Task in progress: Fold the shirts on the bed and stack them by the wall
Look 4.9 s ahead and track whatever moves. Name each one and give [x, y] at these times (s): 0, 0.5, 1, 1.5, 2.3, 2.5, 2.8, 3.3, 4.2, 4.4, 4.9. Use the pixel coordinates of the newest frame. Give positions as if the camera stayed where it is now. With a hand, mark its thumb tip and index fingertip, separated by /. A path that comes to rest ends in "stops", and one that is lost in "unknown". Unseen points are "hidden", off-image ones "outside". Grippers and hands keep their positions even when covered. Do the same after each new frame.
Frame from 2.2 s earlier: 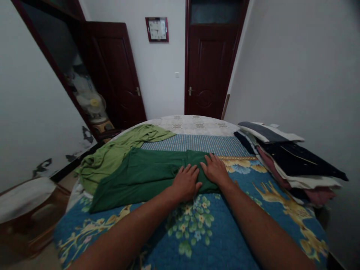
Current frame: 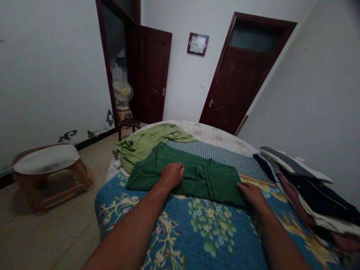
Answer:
dark green T-shirt: [188, 175] [187, 173] [171, 169] [169, 167] [168, 167] [167, 168] [167, 166] [166, 167] [166, 167] [166, 166] [168, 170]
left hand: [183, 168]/[184, 169] [183, 166]/[185, 166] [185, 160]/[187, 168] unknown
right hand: [238, 184]/[238, 186] [237, 173]/[238, 174] [200, 159]/[204, 161] [204, 161]/[201, 161] [196, 159]/[203, 158] [197, 157]/[203, 158] [196, 168]/[203, 163] [197, 184]/[202, 172] [202, 180]/[206, 171] [209, 172]/[209, 168] [201, 168]/[200, 167]

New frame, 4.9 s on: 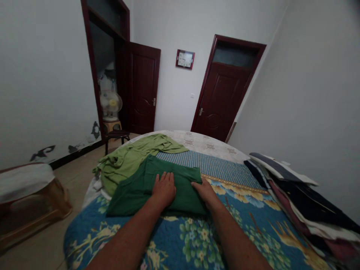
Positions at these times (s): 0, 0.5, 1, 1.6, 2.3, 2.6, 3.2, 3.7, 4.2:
dark green T-shirt: [157, 187] [195, 193] [206, 197] [204, 198] [192, 195] [186, 198] [189, 199] stops
left hand: [173, 186]/[174, 174] [182, 188]/[183, 179] [176, 181]/[176, 176] [173, 176]/[174, 174] [172, 177]/[175, 174] [173, 177]/[176, 176] [189, 193]/[188, 180] [188, 196]/[186, 179] [185, 195]/[186, 180]
right hand: [193, 182]/[192, 180] [221, 187]/[219, 184] [240, 192]/[236, 193] [241, 191]/[239, 193] [203, 172]/[209, 176] [190, 176]/[190, 179] [190, 188]/[190, 178] [188, 172]/[193, 171] [191, 178]/[194, 173]

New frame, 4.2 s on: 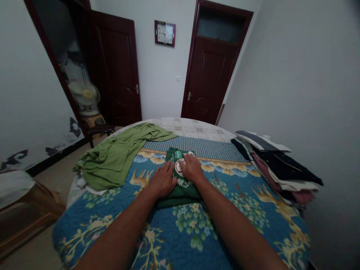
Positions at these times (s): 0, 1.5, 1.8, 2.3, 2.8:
dark green T-shirt: [180, 180] [180, 176] [189, 177] [195, 175] [217, 164]
left hand: [176, 178]/[175, 164] [165, 176]/[162, 170] [182, 170]/[179, 169] [189, 175]/[185, 174] [182, 167]/[182, 168]

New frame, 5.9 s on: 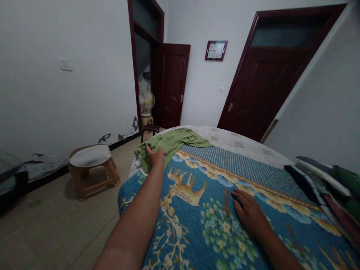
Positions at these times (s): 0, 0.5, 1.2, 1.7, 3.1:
light green T-shirt: [170, 145] [174, 146] [208, 171] [219, 176] [233, 174]
right hand: [235, 200]/[231, 194] [235, 199]/[230, 192] [238, 194]/[233, 191] [290, 193]/[289, 192] [291, 191]/[285, 188]

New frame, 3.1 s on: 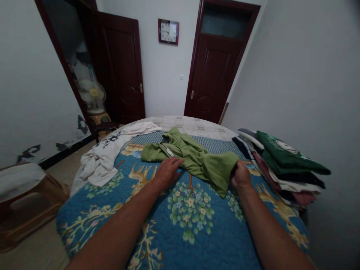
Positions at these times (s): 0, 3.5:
left hand: [178, 174]/[185, 161] [153, 158]/[147, 165]

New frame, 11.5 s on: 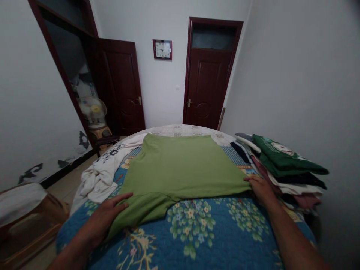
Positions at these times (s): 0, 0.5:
left hand: [131, 202]/[133, 196] [131, 216]/[137, 211]

